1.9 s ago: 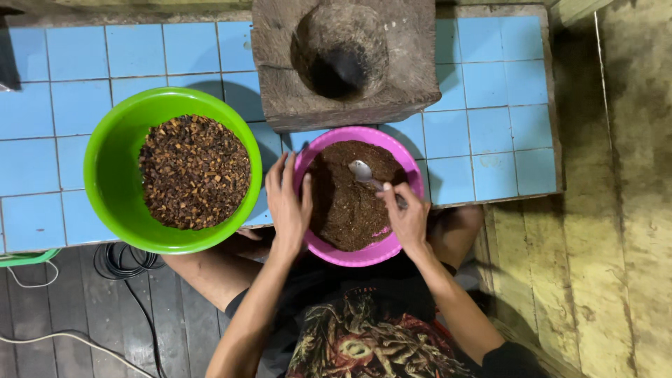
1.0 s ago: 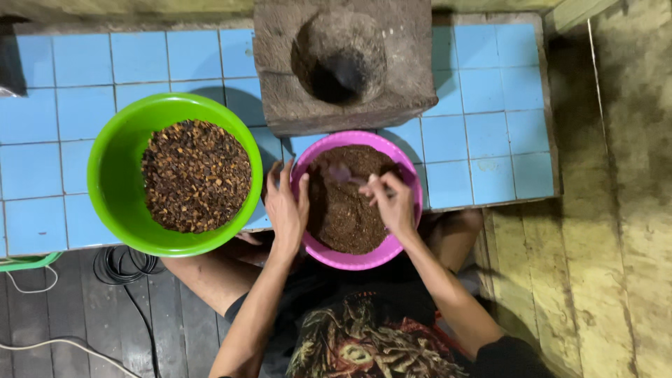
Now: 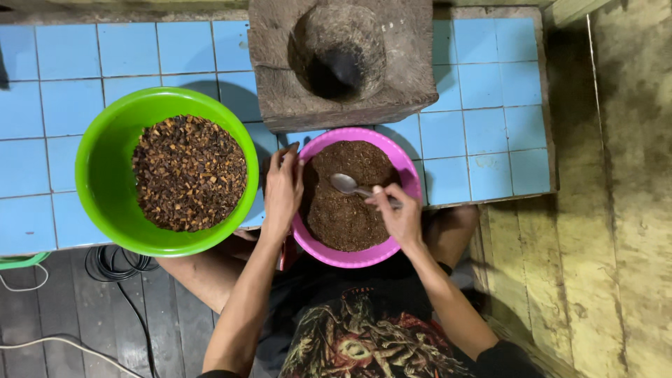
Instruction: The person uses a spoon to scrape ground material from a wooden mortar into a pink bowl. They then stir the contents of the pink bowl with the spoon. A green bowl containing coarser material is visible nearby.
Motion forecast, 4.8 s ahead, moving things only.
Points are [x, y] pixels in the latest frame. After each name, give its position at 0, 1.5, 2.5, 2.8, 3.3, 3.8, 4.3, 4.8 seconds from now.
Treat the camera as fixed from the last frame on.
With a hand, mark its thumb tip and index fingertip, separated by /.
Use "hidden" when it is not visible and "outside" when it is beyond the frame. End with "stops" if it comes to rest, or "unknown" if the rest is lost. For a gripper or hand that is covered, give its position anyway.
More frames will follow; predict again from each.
metal spoon: [362, 192] [363, 205] [377, 215] [376, 190] [359, 182] [381, 186] [368, 160] [368, 190]
left hand: [302, 161]/[300, 145] [288, 195]/[268, 173] [298, 175]/[292, 152] [298, 163]/[304, 148] [281, 203]/[276, 183] [284, 186]/[283, 167] [285, 183]/[286, 167] [288, 186]/[284, 172]
right hand: [375, 192]/[373, 202] [371, 206]/[375, 221] [386, 215]/[390, 232] [385, 191]/[385, 206] [365, 183]/[367, 196] [384, 199]/[383, 194] [369, 173]/[364, 167] [377, 206]/[373, 198]

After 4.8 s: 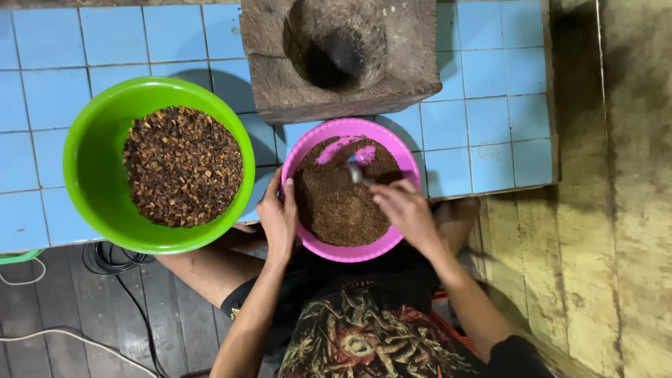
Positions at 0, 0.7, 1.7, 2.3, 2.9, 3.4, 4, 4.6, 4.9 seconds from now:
metal spoon: [369, 184] [403, 169] [394, 171] [409, 169] [405, 156] [393, 147] [414, 194] [365, 185] [387, 187]
left hand: [287, 181]/[283, 166] [285, 187]/[285, 176] [284, 186]/[280, 173] [285, 180]/[280, 169] [286, 174]/[287, 168] [287, 175]/[288, 170] [280, 175]/[287, 179] [281, 175]/[288, 178] [287, 171]/[279, 153]
right hand: [378, 200]/[374, 192] [408, 180]/[414, 177] [420, 174]/[418, 162] [427, 186]/[415, 182] [414, 182]/[409, 169] [408, 168]/[398, 164] [434, 200]/[427, 199] [387, 186]/[374, 182] [411, 204]/[402, 199]

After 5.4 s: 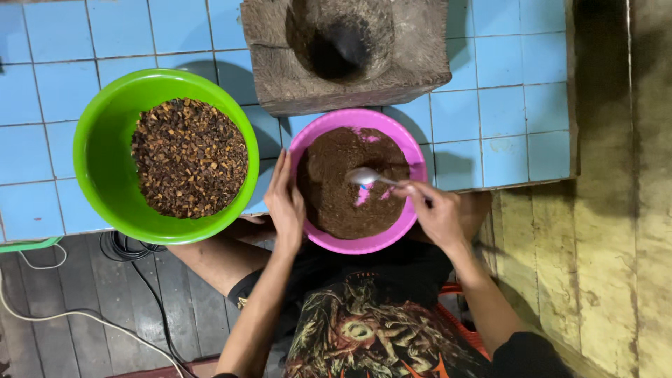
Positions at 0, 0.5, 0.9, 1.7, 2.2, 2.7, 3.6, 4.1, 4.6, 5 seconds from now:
metal spoon: [384, 181] [363, 173] [365, 161] [380, 179] [365, 180] [362, 172] [389, 162] [401, 154] [362, 167] [402, 174]
left hand: [289, 176]/[290, 149] [292, 166]/[278, 139] [283, 184]/[276, 158] [289, 178]/[292, 142] [299, 180]/[288, 156] [291, 170]/[293, 139] [287, 179]/[285, 146] [287, 179]/[284, 146] [287, 177]/[285, 147] [283, 192]/[274, 169]
right hand: [410, 190]/[401, 186] [376, 176]/[371, 177] [381, 167]/[374, 161] [395, 187]/[394, 181] [384, 185]/[380, 180] [374, 175]/[373, 169] [397, 187]/[391, 176] [417, 176]/[410, 165] [378, 182]/[369, 175] [412, 191]/[407, 182]

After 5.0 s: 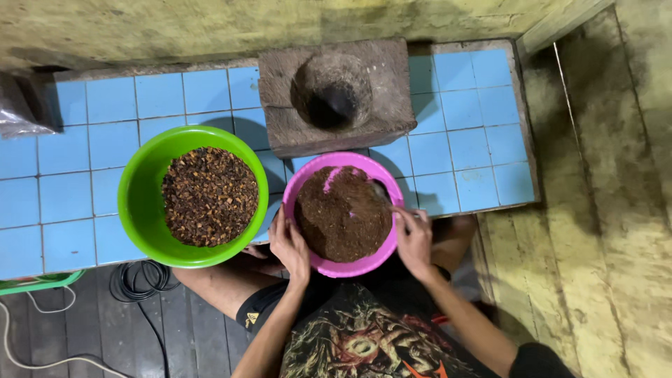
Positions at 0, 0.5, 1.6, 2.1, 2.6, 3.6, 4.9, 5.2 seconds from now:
metal spoon: [390, 204] [366, 194] [349, 216] [340, 203] [370, 218] [370, 201] [374, 201] [358, 205]
left hand: [289, 222]/[281, 203] [302, 199]/[288, 180] [291, 202]/[287, 184] [292, 201]/[291, 185] [291, 210]/[288, 196] [289, 218]/[286, 204] [298, 192]/[296, 176] [291, 208]/[284, 193]
right hand: [399, 217]/[394, 210] [372, 207]/[367, 200] [366, 223]/[360, 221] [353, 206]/[349, 205] [385, 223]/[381, 222] [384, 207]/[378, 205] [382, 223]/[381, 214] [373, 225]/[367, 216]

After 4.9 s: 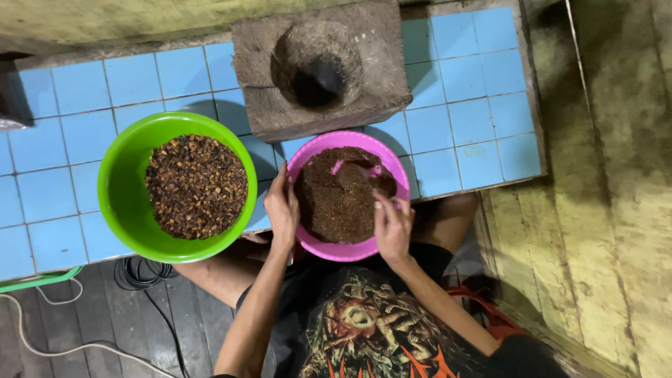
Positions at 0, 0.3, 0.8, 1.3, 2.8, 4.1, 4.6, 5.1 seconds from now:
metal spoon: [370, 184] [353, 189] [377, 174] [363, 178] [353, 180] [364, 189] [359, 188] [367, 191]
left hand: [288, 179]/[285, 162] [281, 196]/[274, 180] [281, 177]/[279, 163] [289, 203]/[268, 184] [287, 183]/[285, 164] [284, 191]/[276, 173] [285, 203]/[274, 186] [283, 188]/[287, 161]
right hand: [379, 206]/[377, 197] [370, 209]/[363, 200] [393, 181]/[387, 179] [375, 199]/[371, 190] [367, 183]/[362, 182] [378, 196]/[373, 193] [372, 189]/[368, 187] [384, 196]/[381, 193]

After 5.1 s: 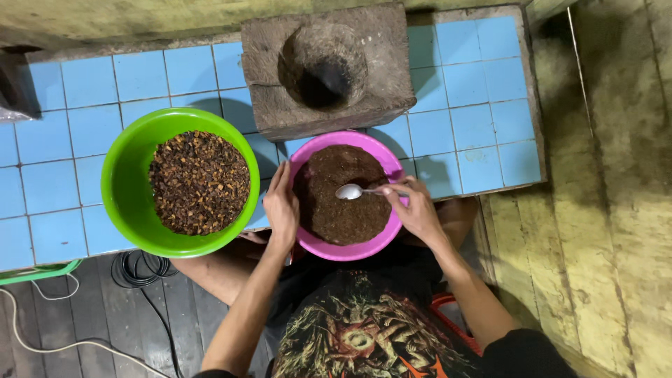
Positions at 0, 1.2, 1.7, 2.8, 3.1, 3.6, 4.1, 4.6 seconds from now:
metal spoon: [369, 191] [384, 186] [375, 165] [372, 169] [353, 179] [384, 175] [386, 200] [386, 167]
left hand: [285, 186]/[290, 159] [289, 183]/[287, 159] [310, 182]/[301, 162] [284, 204]/[274, 190] [289, 185]/[270, 170] [289, 203]/[280, 188] [298, 165]/[295, 150] [293, 210]/[282, 189]
right hand: [386, 197]/[383, 193] [401, 188]/[395, 187] [387, 173]/[381, 168] [388, 169]/[381, 166] [368, 176]/[362, 178] [400, 174]/[393, 176] [401, 200]/[397, 201] [402, 168]/[399, 168]

